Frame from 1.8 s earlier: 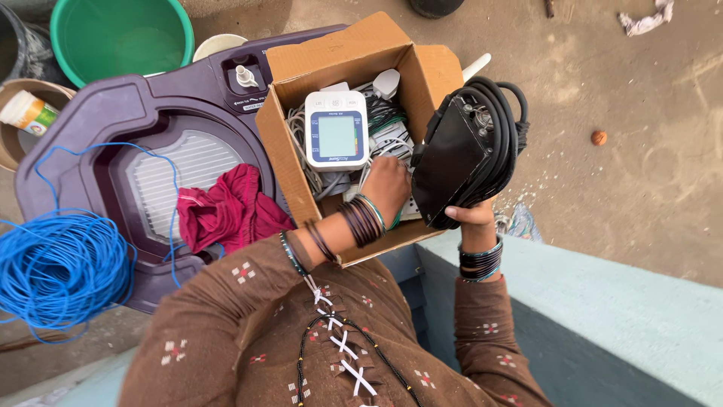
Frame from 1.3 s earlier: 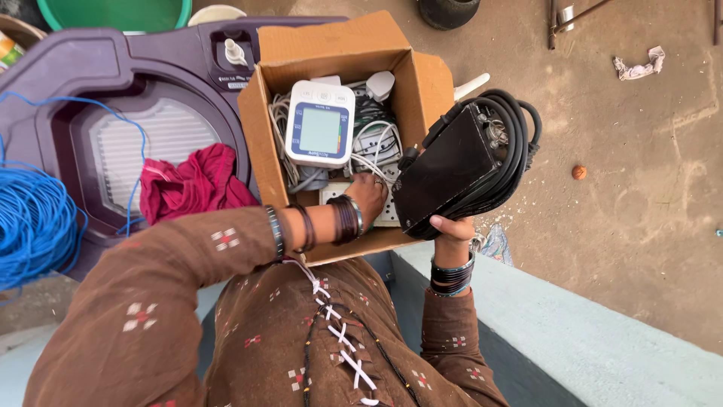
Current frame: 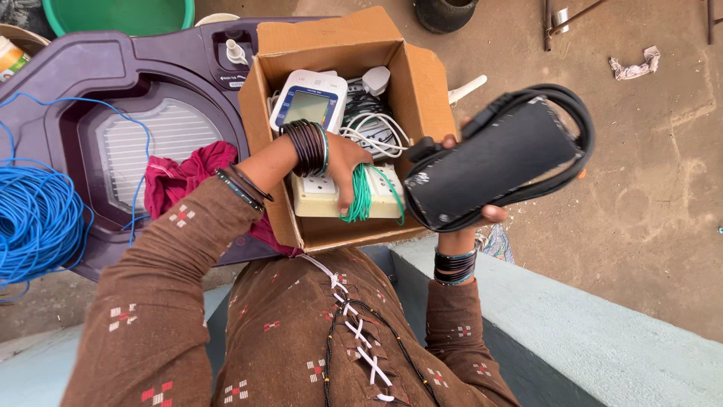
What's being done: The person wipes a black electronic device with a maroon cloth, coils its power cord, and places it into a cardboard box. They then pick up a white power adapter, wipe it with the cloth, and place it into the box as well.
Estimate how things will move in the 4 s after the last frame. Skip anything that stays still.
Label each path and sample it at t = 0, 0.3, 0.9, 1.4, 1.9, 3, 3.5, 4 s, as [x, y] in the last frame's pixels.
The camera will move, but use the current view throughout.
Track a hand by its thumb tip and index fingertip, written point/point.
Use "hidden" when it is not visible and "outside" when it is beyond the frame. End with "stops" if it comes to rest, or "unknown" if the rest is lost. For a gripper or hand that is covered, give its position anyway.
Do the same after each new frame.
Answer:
black power supply with coiled cord: [495, 158] [522, 167] [350, 175] [310, 194] [307, 202] stops
cream power strip with green cord: [348, 191] [343, 153] [282, 62] [276, 69] [282, 77] [287, 82] [290, 86] [292, 89]
left hand: [339, 212]/[361, 177] [323, 179]/[369, 119] [255, 84]/[291, 50] [253, 91]/[290, 49] [261, 97]/[291, 55] [266, 105]/[291, 50] [272, 110]/[294, 52] [275, 115]/[298, 55]
right hand: [490, 210]/[488, 128] [507, 221]/[514, 125] [382, 226]/[350, 147] [340, 227]/[288, 172] [341, 232]/[284, 170] [304, 229]/[294, 164] [301, 227]/[300, 171] [317, 229]/[295, 167]

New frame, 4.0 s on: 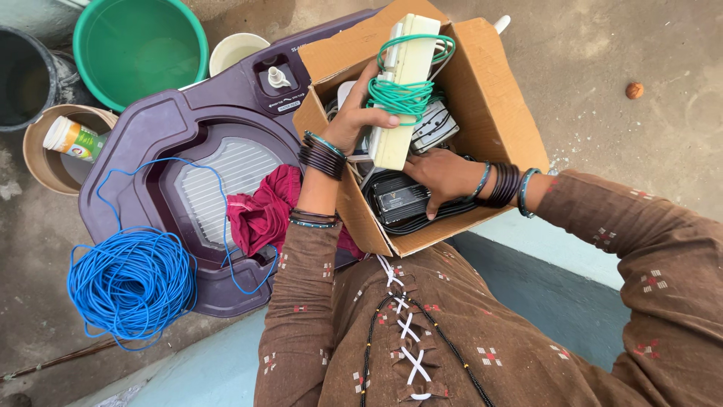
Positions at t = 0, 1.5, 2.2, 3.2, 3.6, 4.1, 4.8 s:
black power supply with coiled cord: [416, 197] [420, 192] [421, 192] [580, 194] stops
cream power strip with green cord: [401, 93] [402, 99] [424, 102] [649, 114] [599, 113] [613, 176] [546, 179]
left hand: [391, 123]/[390, 54] [382, 128]/[382, 60] [380, 133]/[380, 61] [446, 157]/[457, 71] [434, 148]/[448, 82] [486, 208]/[514, 121] [462, 215]/[475, 141]
right hand: [436, 219]/[398, 164] [460, 159]/[454, 153] [454, 171]/[446, 158] [495, 158]/[507, 115] [483, 142]/[490, 122] [542, 89]/[485, 114] [496, 128]/[483, 109]

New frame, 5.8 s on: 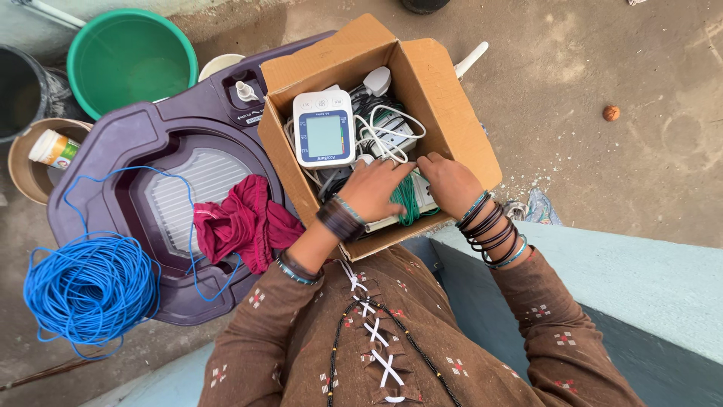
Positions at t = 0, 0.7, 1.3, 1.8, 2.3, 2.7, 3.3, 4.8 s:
cream power strip with green cord: [404, 197] [375, 183] stops
white blood pressure monitor: [324, 129] [313, 129] [378, 81] [372, 80] [339, 114] [377, 151] [375, 206] [387, 207]
left hand: [403, 211]/[410, 162] [312, 145]/[307, 119] [319, 133]/[302, 110] [393, 120]/[338, 56] [356, 134]/[319, 99] [390, 189]/[346, 142] [356, 178]/[354, 148] [402, 186]/[384, 166]
right hand: [431, 183]/[424, 169] [329, 173]/[298, 94] [390, 104]/[368, 31] [406, 67]/[379, 66] [381, 129]/[368, 73] [382, 195]/[359, 103] [387, 240]/[357, 176] [407, 184]/[389, 155]

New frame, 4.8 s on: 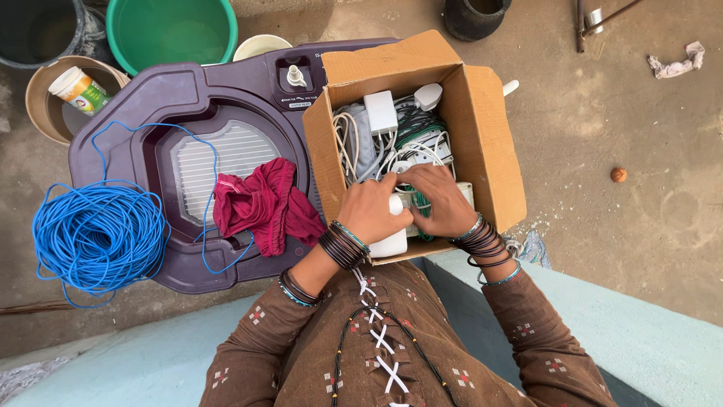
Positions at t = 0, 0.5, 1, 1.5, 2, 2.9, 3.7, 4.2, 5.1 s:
white blood pressure monitor: [387, 226] [408, 187] [429, 140] [408, 98] [410, 103] [399, 107] [394, 118] stops
coil of blue wire: [99, 236] [99, 236] [99, 236] [99, 236] [99, 236] [99, 236] [99, 236] [99, 236] [86, 231]
left hand: [407, 209]/[392, 185] [419, 153]/[399, 134] [346, 139]/[359, 121] [351, 147]/[360, 120] [349, 151]/[355, 124] [351, 142]/[355, 130] [238, 179]/[227, 155] [221, 245]/[215, 240] [90, 217]/[86, 203]
right hand: [412, 208]/[400, 177] [395, 228]/[439, 140] [422, 149]/[451, 88] [372, 110]/[414, 62] [369, 107]/[406, 72] [405, 108]/[412, 78] [262, 200]/[250, 181] [254, 240]/[236, 203] [237, 152]/[236, 142]

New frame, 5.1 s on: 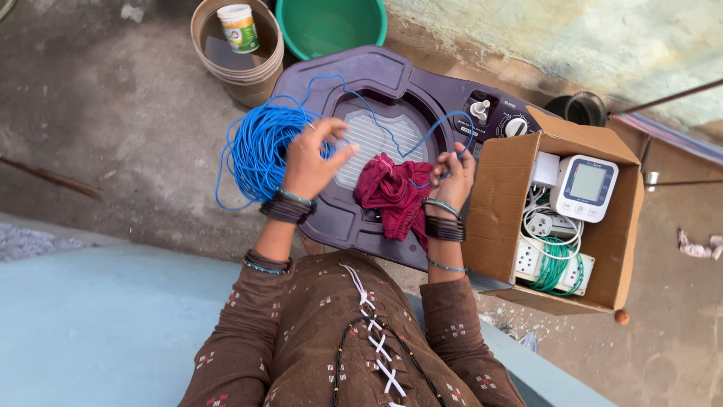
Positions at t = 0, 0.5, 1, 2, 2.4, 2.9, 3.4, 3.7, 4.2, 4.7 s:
maroon cloth: [394, 194] [402, 195] [433, 167] [494, 163] [461, 162] [432, 153] [437, 176] [428, 169] [444, 171] [448, 168]
coil of blue wire: [275, 153] [279, 149] [277, 155] [293, 158] stops
small white power adapter: hidden hidden [387, 205] [414, 208] [420, 198] [393, 166] [384, 149] [391, 155] [404, 165] [419, 176]
left hand: [357, 149]/[351, 135] [356, 158]/[357, 147] [364, 169]/[356, 164] [407, 211]/[411, 194] [420, 187]/[420, 184] [390, 153]/[396, 147] [373, 135]/[386, 125] [385, 137]/[395, 125] [415, 140]/[427, 126] [417, 151]/[424, 133]
right hand: [452, 152]/[451, 144] [388, 177]/[393, 156] [449, 164]/[448, 167] [537, 171]/[563, 153] [494, 177]/[503, 156] [433, 139]/[441, 129] [448, 152]/[447, 148] [387, 162]/[397, 134] [425, 175]/[437, 144] [429, 186]/[446, 156]

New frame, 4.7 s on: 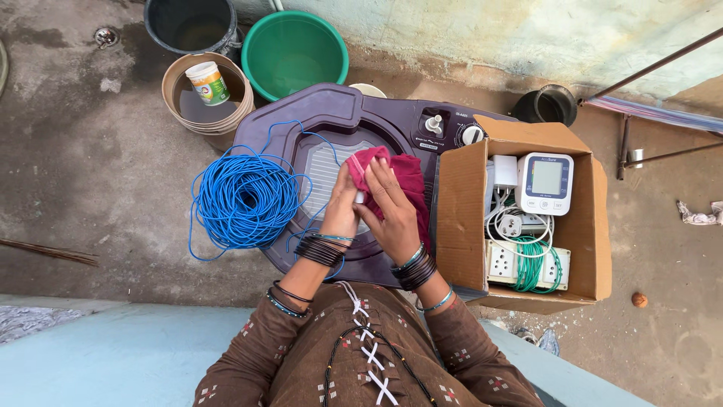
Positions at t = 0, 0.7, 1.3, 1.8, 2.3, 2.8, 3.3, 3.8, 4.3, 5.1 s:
maroon cloth: [393, 183] [375, 185] [376, 184] [379, 189] [384, 181] [389, 177] [390, 175] [388, 172] [386, 168] [384, 179]
small white power adapter: [359, 197] [348, 190] [337, 183] [343, 185] [359, 185] [370, 184] [365, 176] [360, 176] [371, 185] [359, 186]
left hand: [351, 173]/[358, 154] [328, 170]/[341, 151] [324, 177]/[335, 156] [341, 180]/[347, 170] [368, 198]/[365, 155] [380, 205]/[363, 139] [380, 200]/[363, 135] [376, 194]/[365, 142] [377, 193]/[371, 162] [367, 185]/[373, 172]
right hand: [361, 206]/[368, 176] [343, 205]/[342, 186] [379, 190]/[374, 167] [347, 200]/[362, 188] [380, 182]/[382, 170] [380, 175]/[385, 165] [375, 178]/[383, 164] [365, 181]/[374, 161] [389, 160]/[387, 160] [383, 166]/[379, 177]

